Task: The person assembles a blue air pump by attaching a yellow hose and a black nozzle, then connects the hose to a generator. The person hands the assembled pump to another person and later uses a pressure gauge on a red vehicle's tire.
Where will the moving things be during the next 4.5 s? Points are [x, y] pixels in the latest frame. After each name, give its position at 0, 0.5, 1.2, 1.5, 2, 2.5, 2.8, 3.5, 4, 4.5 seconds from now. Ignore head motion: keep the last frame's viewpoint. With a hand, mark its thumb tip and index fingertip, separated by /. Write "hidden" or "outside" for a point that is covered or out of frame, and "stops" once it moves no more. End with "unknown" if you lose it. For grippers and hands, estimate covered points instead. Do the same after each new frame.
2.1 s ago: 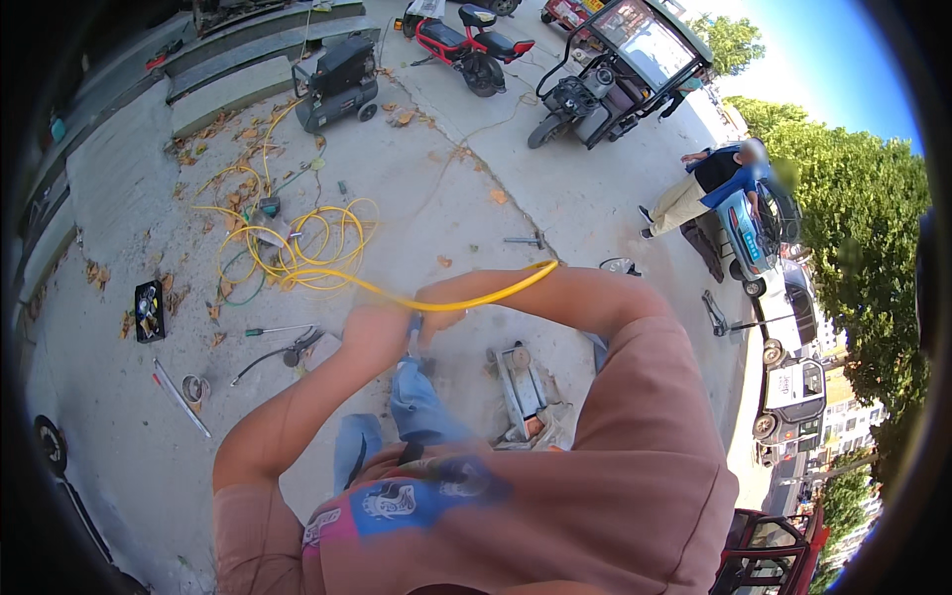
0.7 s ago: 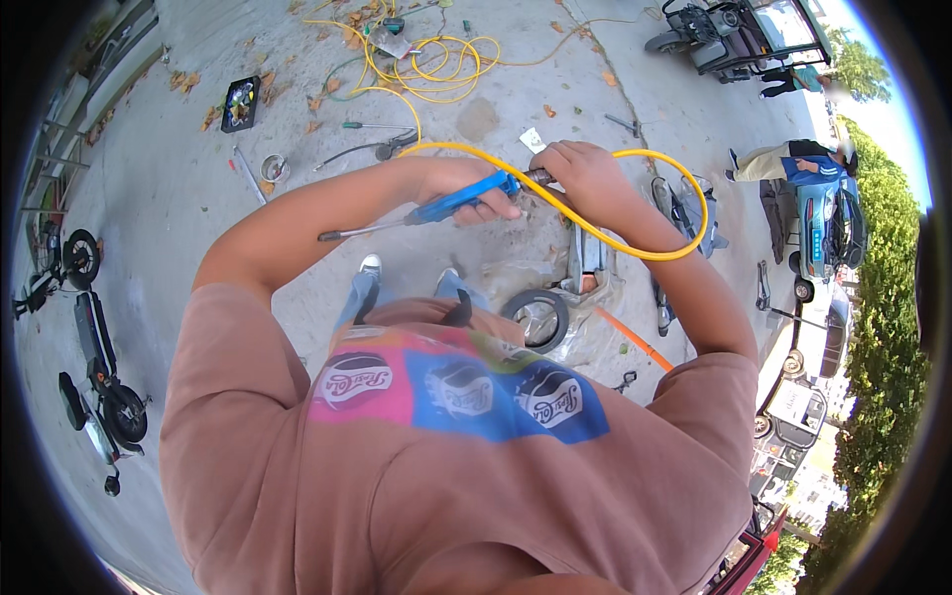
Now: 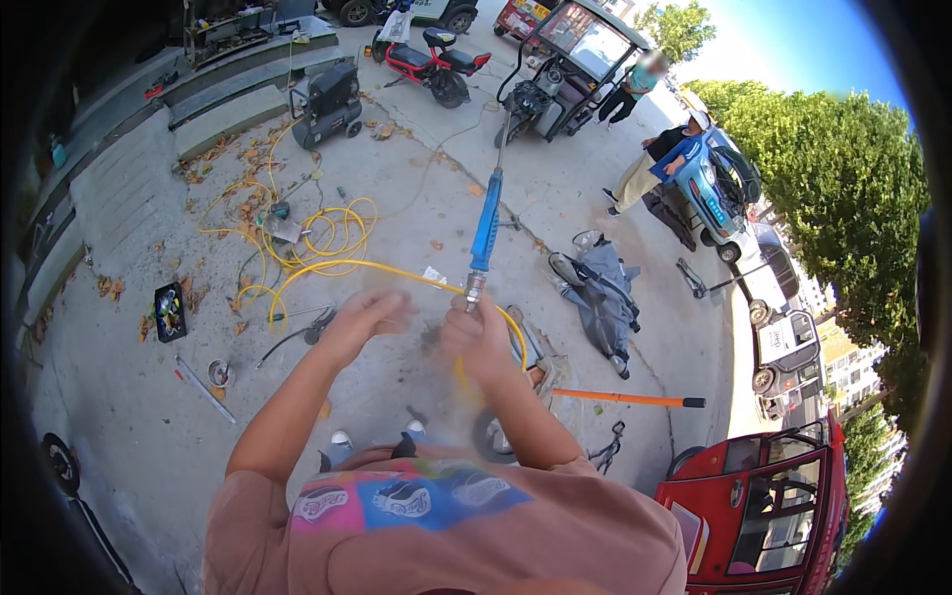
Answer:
blue air blow gun: [486, 226] [514, 239] [507, 243] [493, 254] [486, 259] [465, 261] [467, 262] [521, 238] [504, 204] [493, 194]
yellow air hose: [402, 274] [522, 336] [511, 349] [498, 343] [486, 336] [479, 333] [489, 323] [583, 279] [539, 220] [540, 209]
left hand: [398, 298]/[407, 296] [524, 264]/[517, 266] [515, 281]/[515, 284] [500, 282]/[506, 289] [496, 290]/[502, 297] [480, 293]/[485, 302] [482, 295]/[483, 302] [524, 270]/[520, 279] [505, 235]/[502, 246] [465, 239]/[469, 245]
right hand: [477, 290]/[457, 313] [515, 299]/[501, 302] [506, 304]/[504, 308] [504, 302]/[491, 313] [499, 307]/[486, 317] [488, 309]/[476, 317] [485, 312]/[480, 315] [525, 285]/[520, 288] [521, 261]/[511, 269] [517, 241]/[508, 245]

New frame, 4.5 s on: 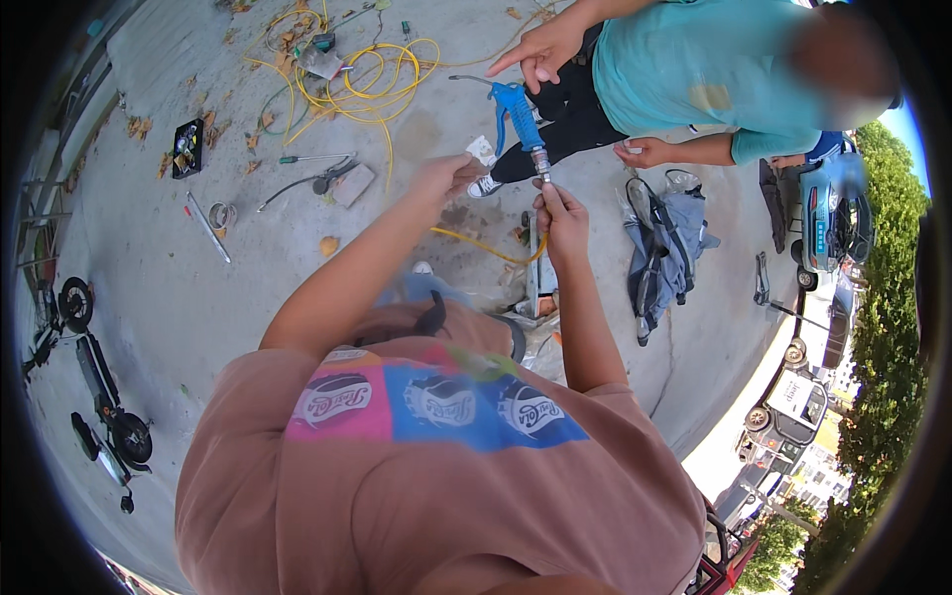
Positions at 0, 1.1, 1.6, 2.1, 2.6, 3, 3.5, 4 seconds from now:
blue air blow gun: [516, 112] [561, 39] stops
yellow air hose: [503, 256] [320, 228] stops
left hand: [469, 155]/[476, 163] [308, 216]/[320, 218] [318, 213]/[326, 219] [319, 220]/[315, 237] [326, 218]/[318, 236] [325, 223]/[316, 242] [325, 201]/[322, 231] [315, 209]/[312, 240]
right hand: [547, 185]/[534, 183] [523, 290]/[524, 292] [505, 285]/[503, 290] [513, 286]/[510, 294] [520, 285]/[516, 294] [518, 284]/[514, 294] [507, 247]/[503, 264] [488, 238]/[489, 254]

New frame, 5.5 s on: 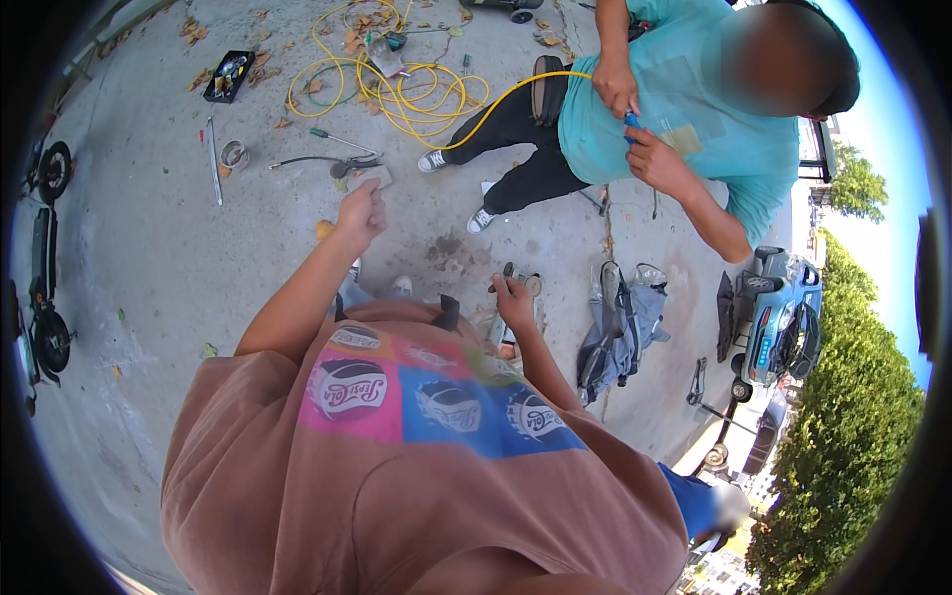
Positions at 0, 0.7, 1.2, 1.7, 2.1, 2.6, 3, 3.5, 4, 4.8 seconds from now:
left hand: [377, 179]/[363, 201] [345, 238]/[341, 239] [365, 217]/[350, 194] [379, 206]/[374, 204] [379, 207]/[371, 209] [371, 208]/[367, 212] [375, 215]/[376, 218] [388, 214]/[390, 214] [407, 206]/[407, 207] [400, 215]/[411, 209]
right hand: [495, 276]/[492, 291] [493, 277]/[494, 290] [490, 275]/[491, 288] [502, 310]/[501, 321] [523, 273]/[522, 277] [510, 314]/[514, 317] [508, 335]/[509, 338] [494, 309]/[495, 312] [487, 312]/[489, 315] [486, 318]/[488, 322]

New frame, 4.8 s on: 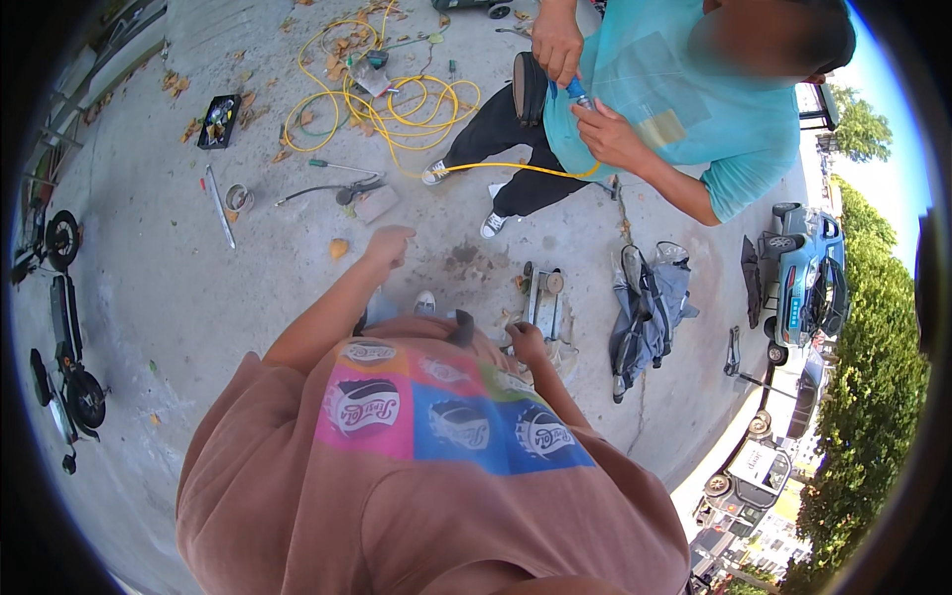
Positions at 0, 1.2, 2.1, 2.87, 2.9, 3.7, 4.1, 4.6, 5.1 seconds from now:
left hand: [406, 241]/[416, 233] [342, 193]/[329, 222] [344, 208]/[345, 230] [372, 197]/[367, 226] [389, 197]/[385, 224] [357, 248]/[363, 258] [319, 254]/[324, 261] [318, 242]/[321, 250] [325, 231]/[327, 239]
right hand: [508, 326]/[511, 329] [461, 277]/[472, 273] [378, 263]/[379, 261] [569, 293]/[587, 305] [569, 270]/[587, 283] [461, 267]/[479, 266] [465, 271]/[485, 273] [494, 311]/[508, 318] [474, 281]/[492, 288]

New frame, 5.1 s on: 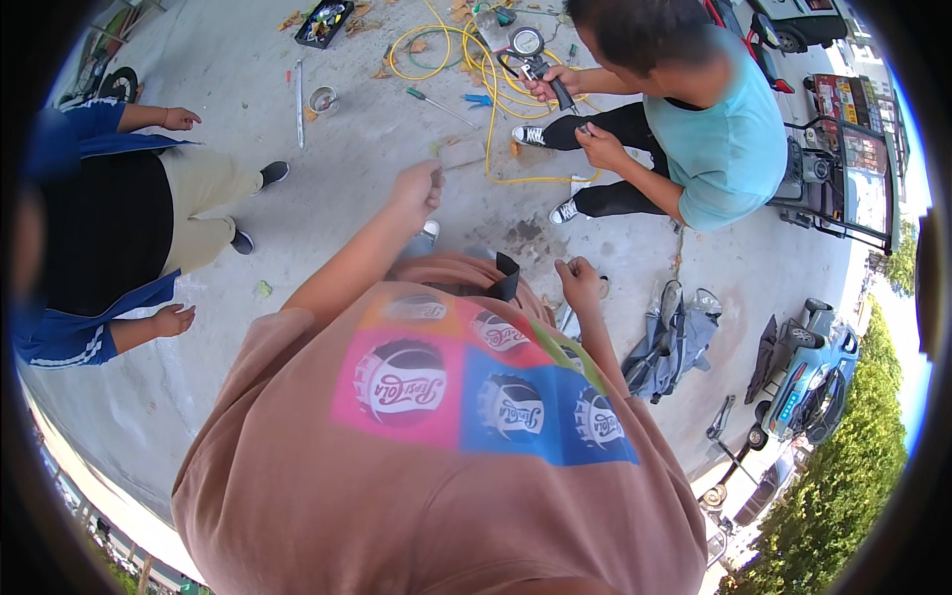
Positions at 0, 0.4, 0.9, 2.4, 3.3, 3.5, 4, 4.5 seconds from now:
yellow air hose: [521, 180] [521, 180] [521, 180] [553, 202] [539, 211] [510, 198] [382, 292] [290, 361]
black tire inflator with pressure gauge: [535, 62] [535, 62] [535, 62] [458, 172] [369, 207] [328, 272] [316, 450] [288, 492]
left hand: [439, 163]/[439, 172] [478, 153]/[478, 160] [581, 128]/[579, 137] [475, 158]/[474, 160] [379, 216]/[382, 223] [332, 286]/[342, 288] [313, 474]/[324, 465] [281, 514]/[288, 504]
right hand: [557, 264]/[569, 276] [557, 259]/[570, 275] [576, 267]/[584, 282] [561, 230]/[568, 223] [443, 235]/[473, 233] [415, 256]/[442, 252] [335, 422]/[355, 406] [277, 478]/[287, 466]

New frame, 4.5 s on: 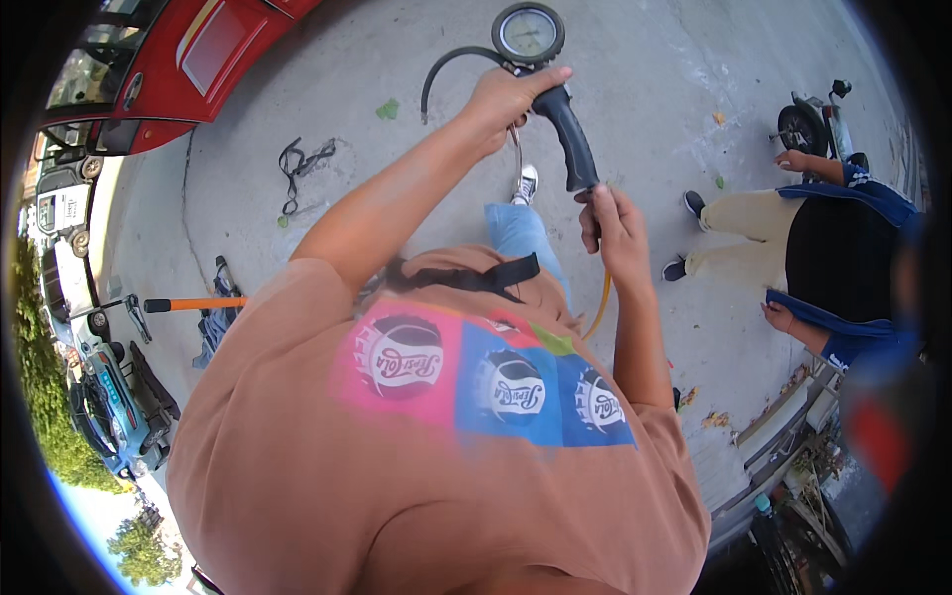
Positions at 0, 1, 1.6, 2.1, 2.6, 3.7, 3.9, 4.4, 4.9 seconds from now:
yellow air hose: [601, 309] [606, 6] outside outside outside outside outside [555, 23] hidden
black tire inflator with pressure gauge: [540, 77] outside outside outside outside outside outside outside outside
left hand: [560, 76]/[549, 90] outside outside outside outside outside outside outside outside
right hand: [593, 188]/[578, 203] outside outside outside outside outside outside [543, 8]/[544, 10] outside

